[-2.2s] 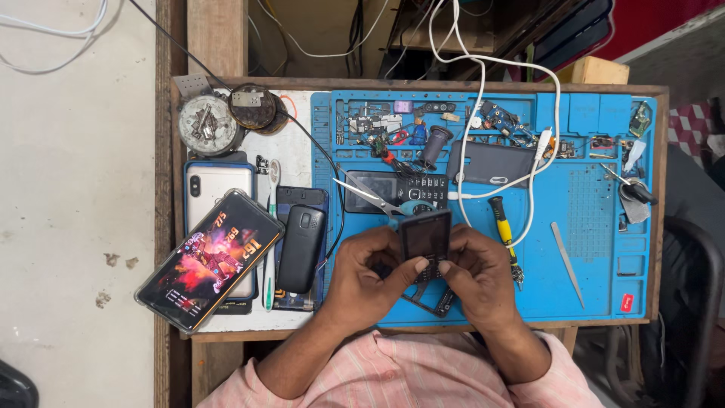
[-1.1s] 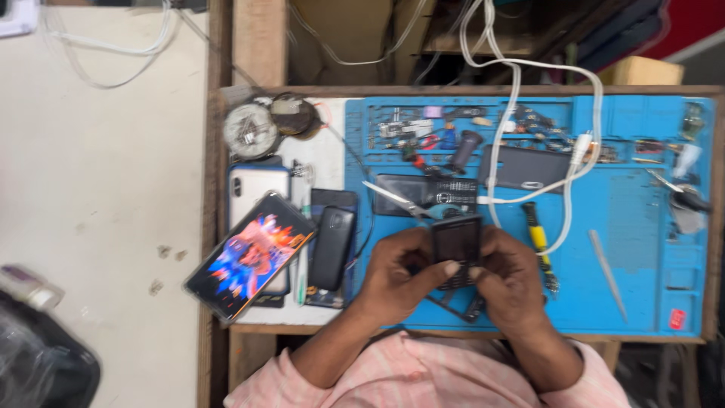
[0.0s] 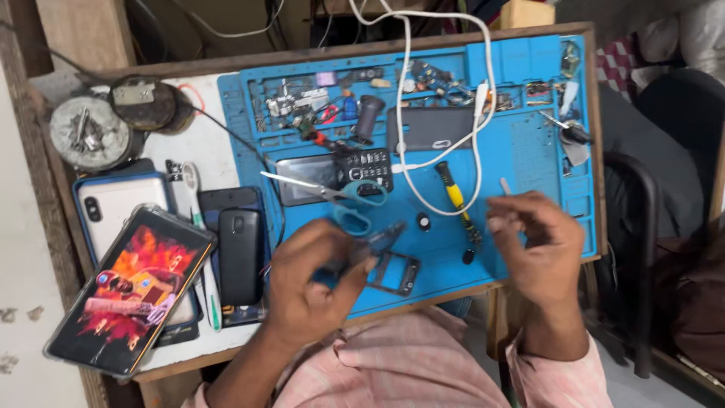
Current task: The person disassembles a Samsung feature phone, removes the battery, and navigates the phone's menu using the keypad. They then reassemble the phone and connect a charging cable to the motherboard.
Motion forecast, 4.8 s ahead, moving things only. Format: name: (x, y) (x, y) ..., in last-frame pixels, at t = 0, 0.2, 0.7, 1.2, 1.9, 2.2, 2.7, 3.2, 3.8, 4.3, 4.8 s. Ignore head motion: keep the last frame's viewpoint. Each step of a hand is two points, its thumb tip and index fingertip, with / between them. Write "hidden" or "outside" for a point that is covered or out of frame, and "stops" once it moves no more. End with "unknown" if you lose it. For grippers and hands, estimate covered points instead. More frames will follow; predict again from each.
black Samsung feature phone: (372, 247) (398, 282) (389, 281) (387, 274) (393, 273) (395, 271) (397, 271) (396, 270) stops
left hand: (360, 268)/(351, 257) (371, 282)/(373, 270) (371, 276)/(363, 282) (369, 273)/(363, 272) (377, 264)/(369, 273) (377, 266)/(372, 268) (379, 266)/(375, 267) (378, 266)/(373, 268) (378, 264)/(367, 279) (378, 270)/(368, 277) (377, 272)/(366, 278)
right hand: (491, 216)/(493, 199) (463, 249)/(461, 233) (413, 235)/(410, 211) (432, 254)/(430, 244) (430, 257)/(431, 252) (433, 258)/(434, 251) (433, 259)/(434, 252) (437, 279)/(438, 273) (441, 282)/(439, 277) (430, 286)/(433, 283) (429, 286)/(430, 282)

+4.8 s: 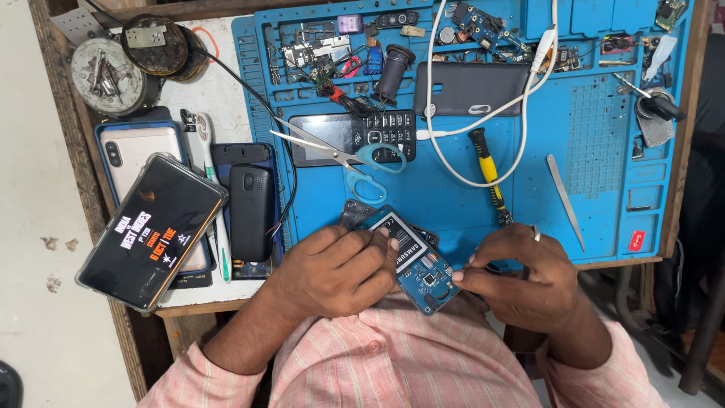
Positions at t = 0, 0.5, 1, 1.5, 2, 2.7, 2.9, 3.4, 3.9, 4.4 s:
left hand: (396, 257)/(382, 262) (395, 258)/(383, 260) (393, 259)/(380, 262) (393, 256)/(382, 260) (391, 257)/(383, 258) (392, 259)/(383, 256) (393, 261)/(381, 257) (392, 263)/(381, 260) (384, 265)/(382, 258) (400, 274)/(379, 269)
right hand: (454, 279)/(457, 277) (459, 275)/(458, 277) (465, 281)/(460, 277) (467, 283)/(450, 275) (470, 279)/(453, 277) (466, 282)/(452, 275) (468, 280)/(451, 276) (466, 283)/(451, 281) (453, 289)/(454, 280) (473, 239)/(469, 224)

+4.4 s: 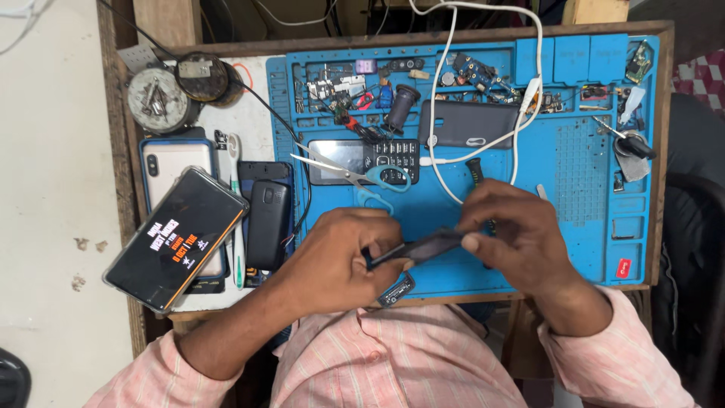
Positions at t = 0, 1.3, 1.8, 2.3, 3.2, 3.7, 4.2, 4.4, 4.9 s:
black Samsung feature phone: (417, 248) hidden hidden (463, 269) (451, 266) (439, 242) stops
left hand: (402, 267)/(384, 263) (363, 342)/(352, 340) unknown

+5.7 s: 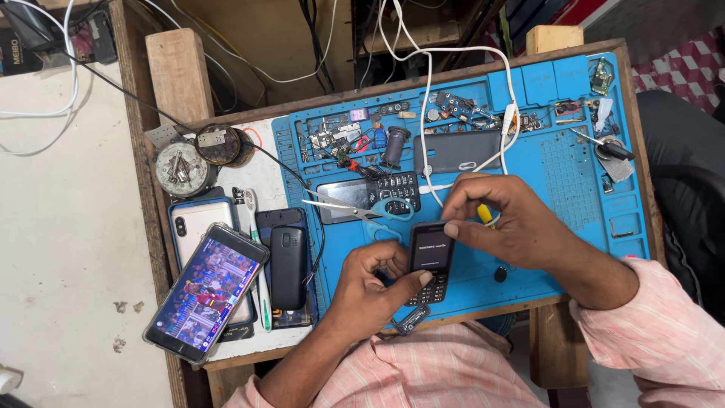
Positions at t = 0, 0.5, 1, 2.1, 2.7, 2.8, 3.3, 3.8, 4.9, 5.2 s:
black Samsung feature phone: (429, 263) (410, 248) (390, 235) (398, 230) (401, 233) (401, 233) (398, 234) (400, 230) (353, 206) (371, 206)
black phone housing frame: (407, 314) (407, 314) (407, 314) (407, 314) (407, 314) (407, 314) (407, 314) (407, 314) (407, 273) (412, 270)
left hand: (428, 279)/(412, 282) (409, 264)/(396, 271) (388, 250)/(379, 255) (397, 244)/(386, 253) (401, 249)/(385, 258) (401, 249)/(385, 259) (396, 248)/(382, 260) (396, 242)/(379, 258) (352, 219)/(342, 228) (371, 217)/(361, 228)
right hand: (446, 233)/(450, 226) (462, 236)/(458, 225) (416, 262)/(414, 245) (414, 254)/(404, 236) (416, 239)/(406, 229) (412, 237)/(405, 229) (408, 240)/(409, 234) (416, 241)/(409, 230) (399, 288)/(397, 245) (449, 264)/(466, 229)

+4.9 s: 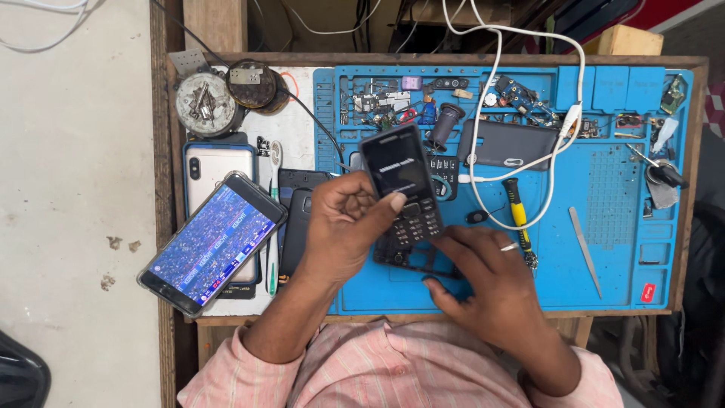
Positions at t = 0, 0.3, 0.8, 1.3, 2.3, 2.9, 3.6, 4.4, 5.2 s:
black Samsung feature phone: (404, 187) (421, 190) (426, 184) (427, 187) (429, 202) (434, 209) stops
left hand: (400, 201)/(387, 210) (418, 202)/(405, 212) (421, 199)/(405, 209) (423, 201)/(409, 211) (425, 215)/(403, 230) (426, 222)/(405, 235) (428, 223)/(410, 234) (428, 221)/(416, 229) (430, 221)/(409, 233)
right hand: (431, 282)/(440, 238) (501, 270)/(528, 236) (561, 260)/(563, 229) (481, 229)/(492, 196) (441, 229)/(435, 200) (436, 230)/(435, 210) (439, 234)/(434, 206) (454, 232)/(442, 200) (429, 231)/(427, 199)

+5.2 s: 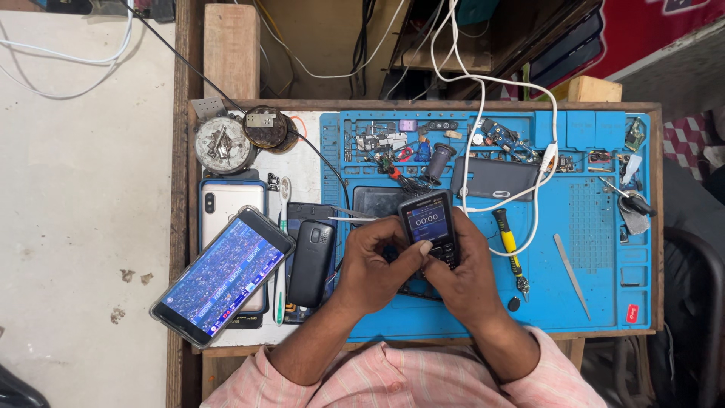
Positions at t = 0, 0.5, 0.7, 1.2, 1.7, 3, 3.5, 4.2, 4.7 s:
left hand: (426, 246)/(408, 258) (423, 244)/(420, 247) (423, 244)/(420, 247) (423, 242)/(420, 246) (423, 242)/(420, 244) (423, 242)/(420, 244) (423, 242)/(421, 243) (426, 244)/(414, 254) (425, 243)/(419, 248)
right hand: (426, 256)/(422, 226) (440, 255)/(430, 229) stops

